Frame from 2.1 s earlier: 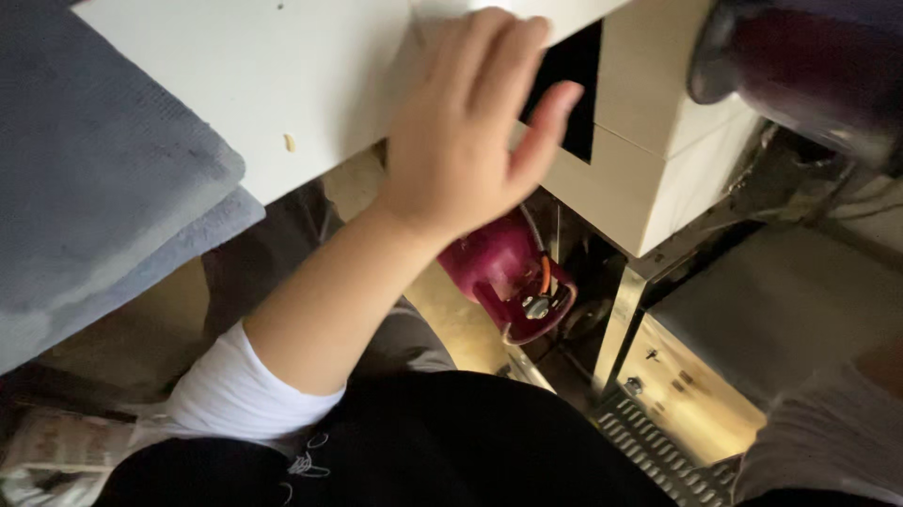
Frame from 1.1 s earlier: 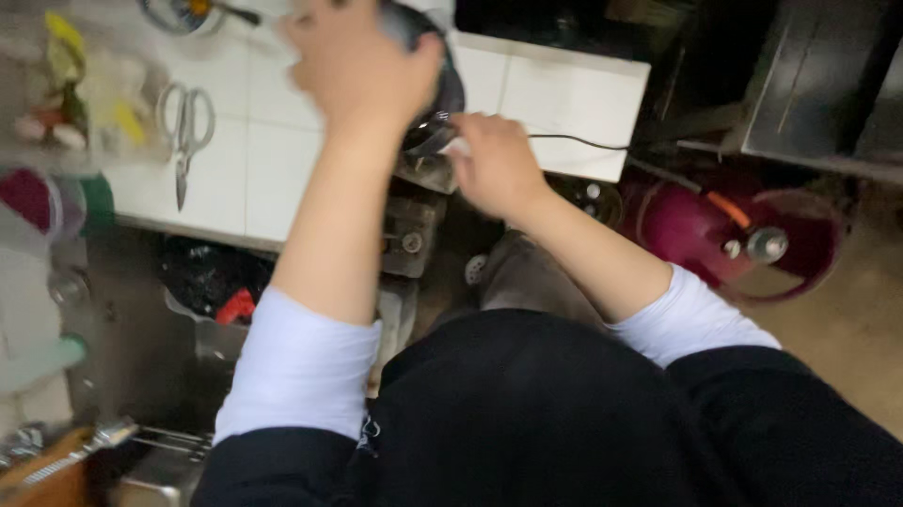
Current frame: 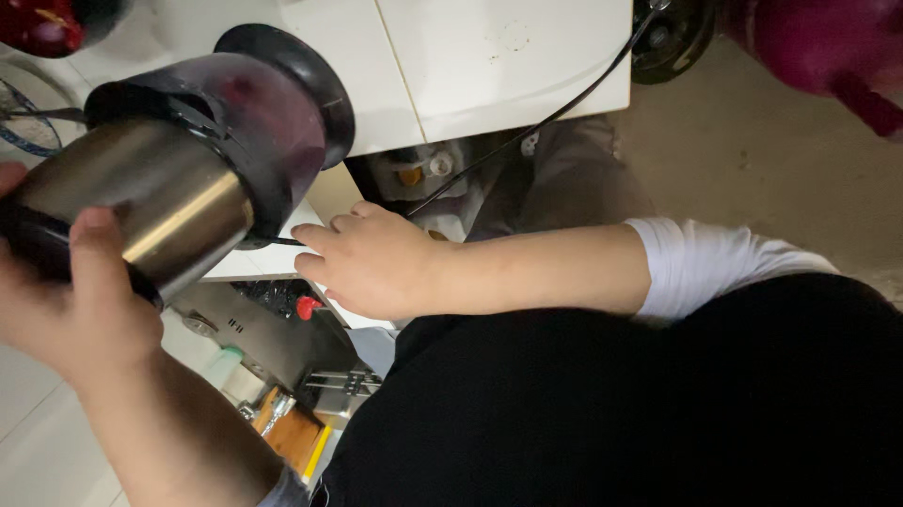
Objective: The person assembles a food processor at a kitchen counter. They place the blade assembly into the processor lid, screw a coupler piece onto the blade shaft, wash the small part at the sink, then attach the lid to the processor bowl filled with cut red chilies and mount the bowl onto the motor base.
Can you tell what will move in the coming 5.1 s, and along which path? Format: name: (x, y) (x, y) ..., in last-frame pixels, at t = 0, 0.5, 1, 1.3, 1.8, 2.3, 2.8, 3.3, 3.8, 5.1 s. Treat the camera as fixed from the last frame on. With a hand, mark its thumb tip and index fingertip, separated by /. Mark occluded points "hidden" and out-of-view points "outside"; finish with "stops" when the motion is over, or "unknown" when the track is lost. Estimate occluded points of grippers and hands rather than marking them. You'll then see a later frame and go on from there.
stainless steel chopper motor unit: (124, 208) (121, 205) (119, 198) (99, 300) (468, 98) (357, 162) (367, 159) (347, 240) (300, 301) (475, 26)
left hand: (101, 224)/(39, 189) (98, 215)/(41, 184) (142, 256)/outside (172, 351)/outside (522, 162)/(391, 54) (322, 283)/(276, 130) (269, 232)/(290, 119) (209, 317)/(205, 157) (173, 294)/(186, 180) (456, 27)/(375, 25)
right hand: (335, 292)/(317, 266) (331, 280)/(317, 262) (352, 259)/(318, 220) (413, 247)/(412, 214) (533, 140)/(514, 1) (516, 298)/(442, 193) (486, 424)/(378, 314) (483, 397)/(385, 360) (462, 411)/(442, 398) (533, 56)/outside

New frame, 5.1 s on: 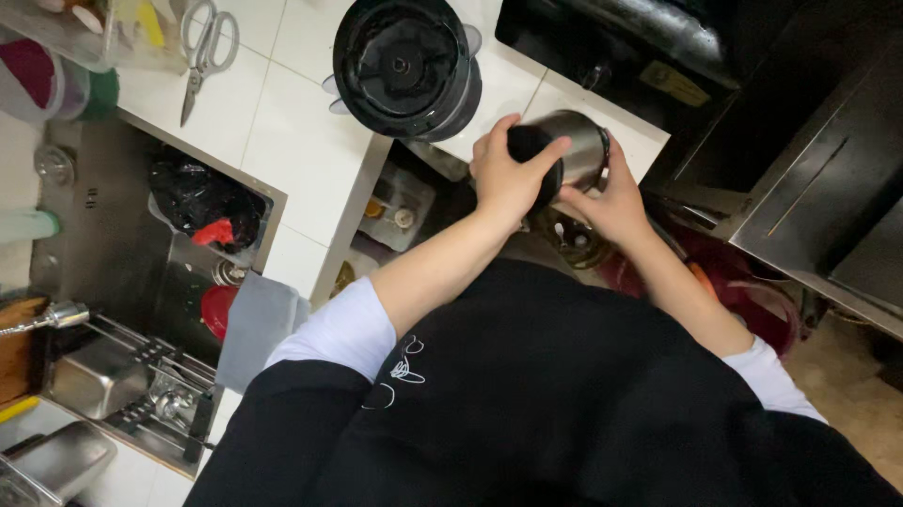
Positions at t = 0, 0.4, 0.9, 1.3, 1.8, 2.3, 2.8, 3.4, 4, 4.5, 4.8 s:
stainless steel chopper motor unit: (562, 155) (562, 132) (553, 111) stops
round black chopper lid: (401, 65) (401, 65) (404, 60) (397, 60) (396, 60) (260, 147) (244, 135) (267, 137) (280, 133) (284, 136) (289, 138)
left hand: (563, 147)/(515, 115) (448, 103)/(445, 82) (393, 61)/(393, 61) (327, 46)/(318, 18) (330, 44)/(340, 21) (198, 156)/(224, 127) (208, 158)/(229, 131) (232, 158)/(247, 138) (251, 156)/(247, 134) (254, 159)/(250, 138) (260, 160)/(257, 141)
right hand: (562, 192)/(606, 130) (606, 154)/(616, 124) (569, 154)/(586, 123) (445, 115)/(434, 59) (410, 93)/(410, 33) (402, 109)/(400, 65) (413, 75)/(404, 72) (419, 88)/(408, 68) (429, 81)/(417, 80) (427, 94)/(419, 52) (419, 93)/(400, 63)

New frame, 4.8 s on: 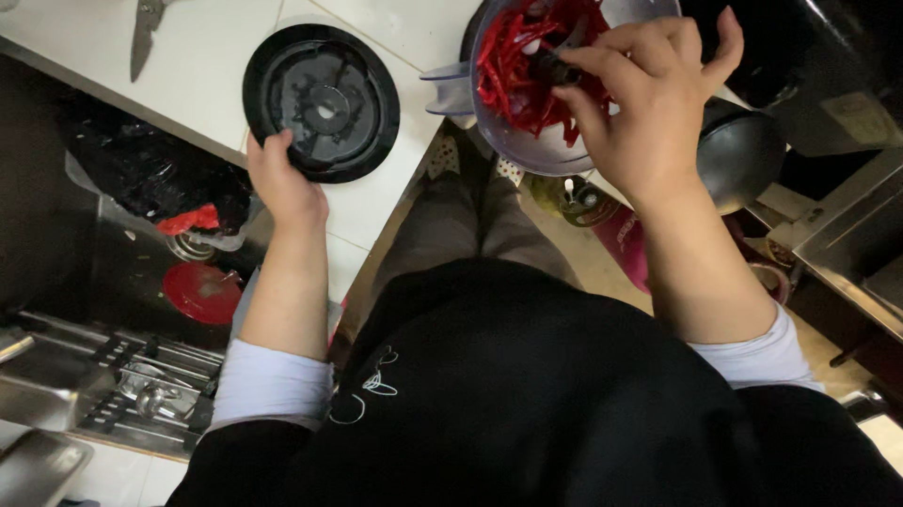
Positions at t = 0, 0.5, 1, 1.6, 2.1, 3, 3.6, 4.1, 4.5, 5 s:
chopper blade assembly with black shaft: (562, 65) (590, 64) (679, 151) (753, 356) (719, 396) (720, 419) (688, 399) (677, 351) (634, 226) (577, 217)
left hand: (284, 135)/(273, 105) (304, 128)/(272, 110) (517, 211)/(479, 155) (717, 488)/outside outside (744, 502)/outside (701, 463)/(632, 504) (665, 420)/(607, 440) (549, 293)/(499, 265) (517, 266)/(473, 254)
right hand: (579, 107)/(572, 69) (606, 73)/(636, 45) (683, 227)/(761, 184) (718, 444)/(791, 473) (708, 468)/(775, 492) (706, 461)/(773, 448) (685, 440)/(746, 460) (671, 386)/(726, 400) (587, 313)/(581, 307) (549, 288)/(535, 278)

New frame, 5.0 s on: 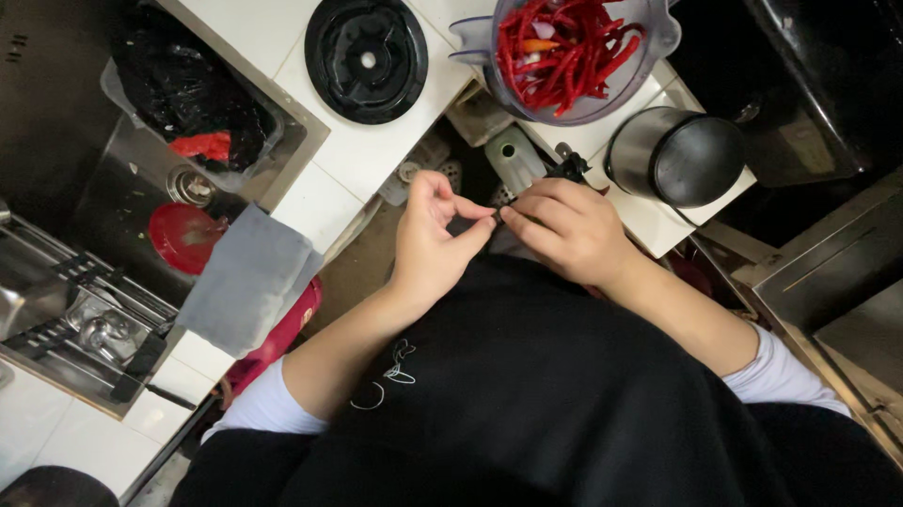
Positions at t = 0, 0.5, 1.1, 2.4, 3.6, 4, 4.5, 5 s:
chopper blade assembly with black shaft: (553, 177) (554, 165) (500, 204) (558, 236) (328, 280) (188, 261) (147, 192) (166, 196)
left hand: (492, 216)/(453, 193) (477, 202)/(439, 178) (476, 203)/(436, 174) (364, 130)/(366, 126) (300, 287)/(289, 290) (92, 260)/(93, 254) unknown
right hand: (517, 230)/(505, 210) (508, 218)/(492, 197) (503, 212)/(507, 195) (552, 214)/(588, 191) (340, 287)/(305, 273) (191, 266)/(169, 248) (149, 194)/(129, 169) (147, 173)/(151, 167)

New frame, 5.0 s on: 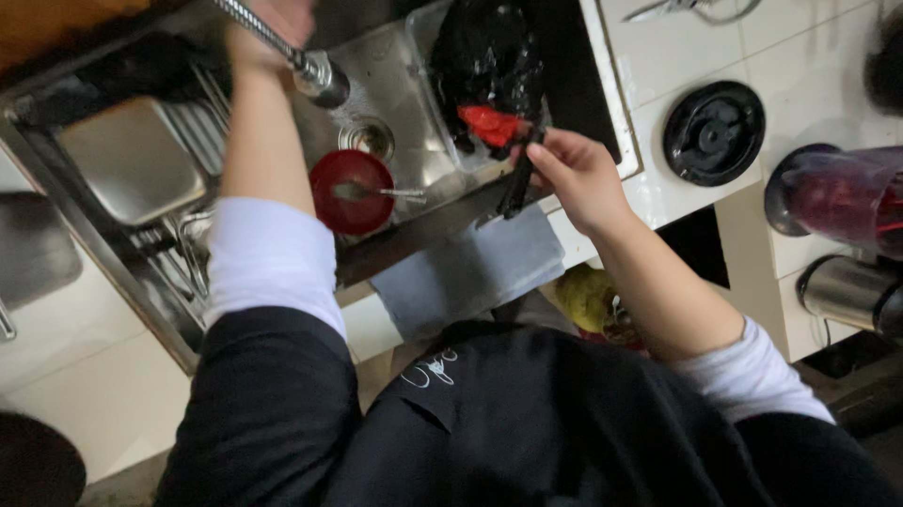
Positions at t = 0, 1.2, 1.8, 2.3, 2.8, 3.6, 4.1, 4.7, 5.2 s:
chopper blade assembly with black shaft: (521, 175) (377, 145) (383, 148) (383, 122) (391, 129) (458, 221) (488, 263) (508, 257) (514, 263)
left hand: (266, 26)/(284, 17) (350, 92)/(337, 65) (357, 87)/(362, 77) (359, 102)/(368, 96) (391, 138)/(377, 115) (447, 239)/(444, 228) (480, 292)/(484, 280) (486, 306)/(478, 298) (495, 315)/(487, 308)
right hand: (532, 149)/(520, 142) (345, 119)/(363, 125) (360, 129)/(374, 126) (379, 131)/(389, 114) (395, 136)/(394, 119) (463, 228)/(464, 212) (488, 273)/(492, 255) (504, 269)/(503, 267) (511, 273)/(507, 273)

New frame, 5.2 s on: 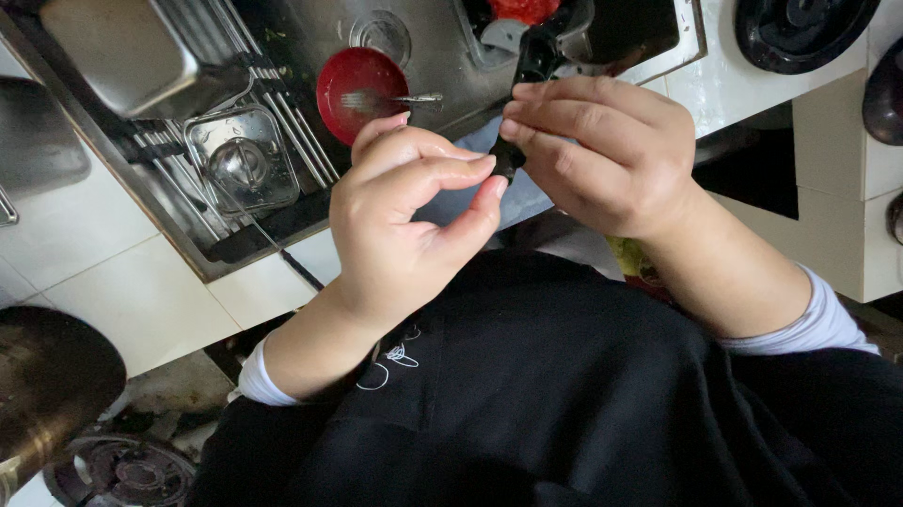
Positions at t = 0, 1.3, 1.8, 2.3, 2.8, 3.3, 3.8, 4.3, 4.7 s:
chopper blade assembly with black shaft: (522, 110) (490, 162) (476, 166) (456, 157) (466, 201) (468, 204) (524, 177) (610, 163) (688, 226)
left hand: (499, 183)/(485, 168) (466, 196)/(445, 186) (468, 201)/(453, 205) (413, 206)/(389, 205) (456, 233)/(453, 224) (432, 211)/(432, 202) (523, 194)/(503, 156) (557, 206)/(527, 223) (578, 246)/(601, 230)
right hand: (520, 130)/(511, 119) (499, 171)/(501, 160) (491, 168)/(481, 149) (472, 160)/(468, 145) (480, 199)/(450, 196) (482, 202)/(451, 203) (530, 166)/(509, 165) (630, 157)/(605, 162) (711, 216)/(686, 222)

